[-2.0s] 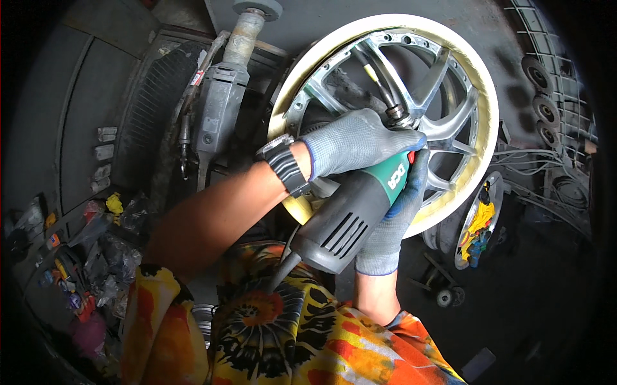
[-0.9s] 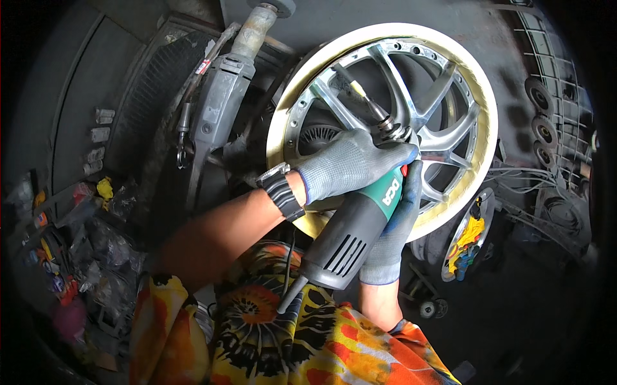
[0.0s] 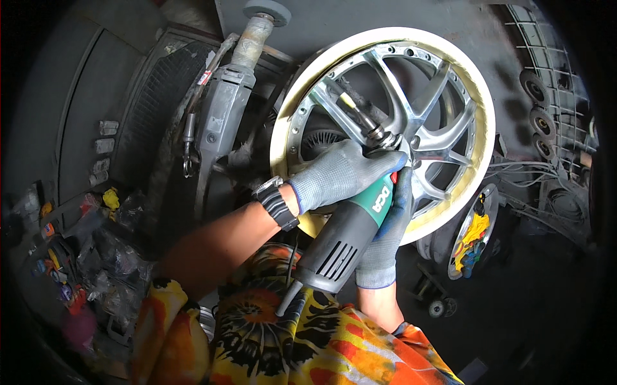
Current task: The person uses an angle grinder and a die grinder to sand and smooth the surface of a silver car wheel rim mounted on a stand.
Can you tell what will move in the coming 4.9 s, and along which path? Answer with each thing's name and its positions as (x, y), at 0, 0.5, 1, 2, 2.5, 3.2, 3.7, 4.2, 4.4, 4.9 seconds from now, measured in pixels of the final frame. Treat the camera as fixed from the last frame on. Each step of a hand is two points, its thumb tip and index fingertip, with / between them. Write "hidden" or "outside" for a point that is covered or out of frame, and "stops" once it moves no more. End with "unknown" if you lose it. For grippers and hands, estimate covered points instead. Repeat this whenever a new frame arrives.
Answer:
green and black angle grinder: (357, 214) (397, 260) (419, 296) (383, 356) (420, 334) (435, 312) (416, 316) (374, 341) (369, 349) (375, 346)
left hand: (401, 159)/(385, 161) (419, 225)/(436, 210) (289, 140)/(271, 123) (294, 118)/(290, 118) (278, 109)/(273, 108) (280, 172)/(283, 173) (255, 159)/(255, 158) (298, 122)/(287, 112) (298, 123)/(287, 115) (289, 125)/(279, 120)
right hand: (414, 169)/(386, 150) (442, 236)/(421, 203) (446, 295)/(436, 269) (401, 372)/(416, 347) (436, 345)/(446, 322) (451, 323)/(457, 300) (436, 328)/(445, 306) (395, 358)/(407, 335) (389, 366)/(400, 344) (399, 367)/(413, 343)

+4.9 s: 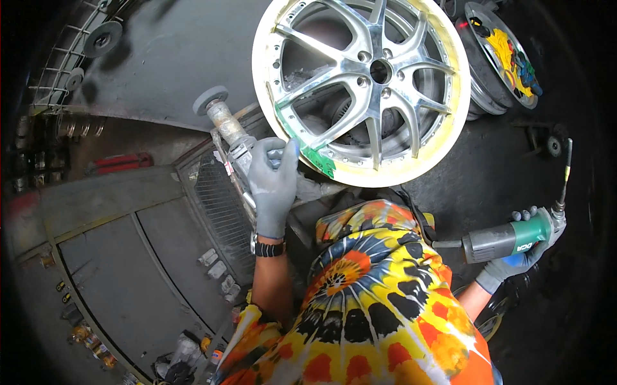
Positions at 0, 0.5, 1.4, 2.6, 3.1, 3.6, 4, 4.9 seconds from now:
green and black angle grinder: (513, 237) (528, 176) (491, 112) (461, 117) (435, 127) (419, 145) (414, 145) (415, 154)
left hand: (294, 142)/(287, 145) (356, 176)/(358, 170) (500, 162)/(471, 131) (438, 115)/(416, 101) (415, 89)/(405, 86) (394, 99)/(387, 98) (389, 100)/(384, 102) (393, 112)/(388, 101)
right hand: (545, 243)/(543, 207) (559, 182)/(548, 137) (520, 88)/(467, 65) (478, 52)/(434, 56) (441, 62)/(404, 68) (418, 85)/(390, 93) (416, 85)/(386, 93) (416, 91)/(389, 101)

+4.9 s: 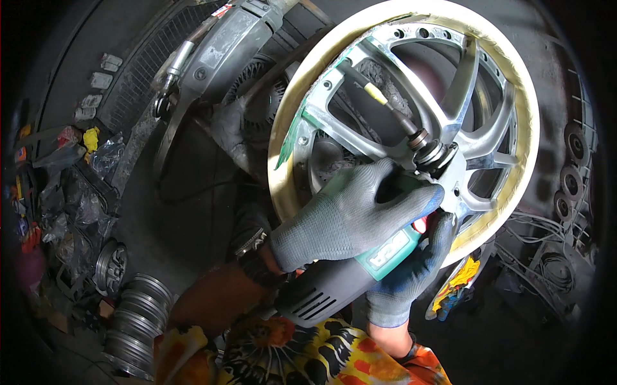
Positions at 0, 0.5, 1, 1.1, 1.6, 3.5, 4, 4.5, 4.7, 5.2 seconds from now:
green and black angle grinder: (371, 256) (373, 267) (374, 273) (378, 274) (386, 265) (386, 252) (390, 256) (394, 256) (395, 257) (400, 260)
left hand: (418, 207)/(420, 192) (402, 226)/(423, 198) (401, 233)/(424, 202) (415, 233)/(419, 207) (434, 221)/(434, 199) (443, 207)/(424, 180) (427, 209)/(438, 187) (421, 206)/(446, 179) (420, 203)/(446, 178) (419, 211)/(442, 185)
right hand: (451, 226)/(426, 195) (442, 231)/(417, 201) (438, 234)/(419, 203) (441, 237)/(422, 207) (462, 234)/(446, 202) (463, 217)/(435, 177) stops

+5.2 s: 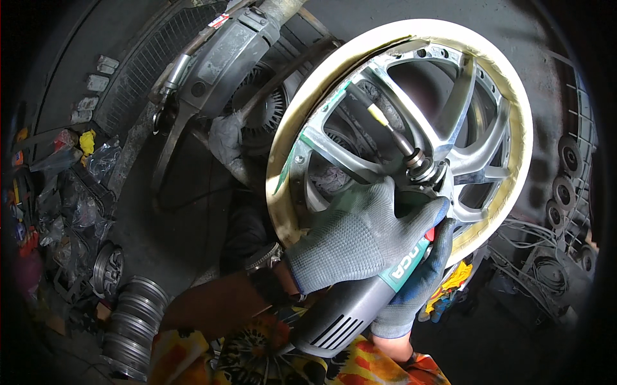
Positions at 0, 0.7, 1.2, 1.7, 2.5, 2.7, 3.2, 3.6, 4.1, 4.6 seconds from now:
green and black angle grinder: (390, 269) (396, 271) (398, 272) (401, 270) (407, 276) (407, 269) (408, 266) (409, 267) (407, 264) (410, 271)
left hand: (409, 225)/(431, 201) (408, 226)/(431, 200) (414, 226)/(426, 205) (414, 223)/(433, 202) (414, 226)/(431, 205) (418, 224)/(433, 204) (419, 223)/(434, 201) (415, 217)/(432, 194) (417, 215)/(434, 192) (414, 221)/(433, 200)

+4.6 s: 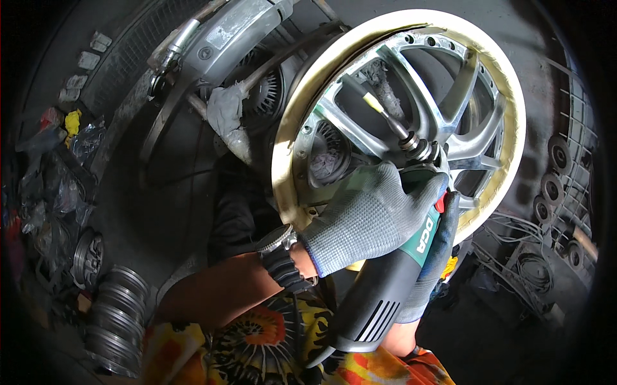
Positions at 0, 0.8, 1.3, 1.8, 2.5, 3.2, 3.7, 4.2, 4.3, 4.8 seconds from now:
green and black angle grinder: (405, 248) (393, 240) (402, 244) (404, 241) (388, 264) (384, 276) (383, 285) (367, 286) (362, 285) (357, 285)
left hand: (409, 197)/(426, 177) (412, 196)/(428, 174) (416, 194)/(424, 176) (418, 194)/(425, 177) (399, 222)/(421, 204) (399, 231)/(427, 214) (426, 265)/(413, 244) (413, 261)/(384, 240) (407, 262)/(371, 239) (399, 263)/(360, 237)
right hand: (447, 198)/(424, 172) (449, 195)/(426, 169) (449, 194)/(424, 170) (452, 193)/(425, 170) (447, 225)/(421, 197) (443, 240)/(424, 209) (422, 272)/(425, 246) (418, 272)/(411, 254) (411, 267)/(403, 252) (411, 265)/(396, 256)

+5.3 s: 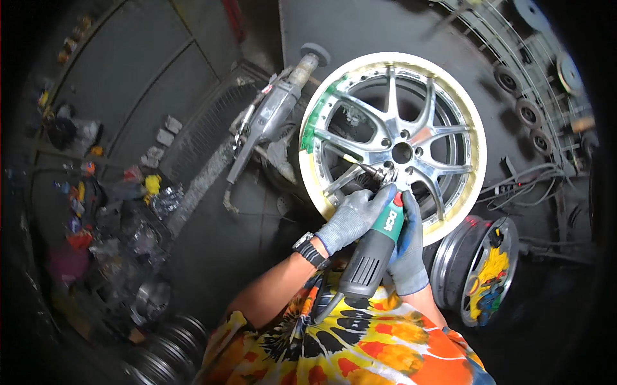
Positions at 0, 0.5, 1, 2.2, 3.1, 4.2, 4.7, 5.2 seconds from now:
green and black angle grinder: (380, 235) (388, 219) (395, 224) (447, 258) (390, 330) (392, 339) (434, 277) (434, 250)
left hand: (387, 197)/(386, 191) (384, 184)/(386, 174) (397, 189)/(399, 174) (347, 200)/(352, 170) (336, 217)/(339, 189) (295, 237)/(292, 232) (283, 170)/(280, 170) (282, 166)/(280, 157)
right hand: (387, 219)/(400, 188) (400, 172)/(381, 172) (416, 174)/(397, 168) (481, 249)/(463, 227) (426, 345)/(430, 315) (427, 359)/(433, 324) (474, 283)/(462, 250) (473, 255)/(461, 217)

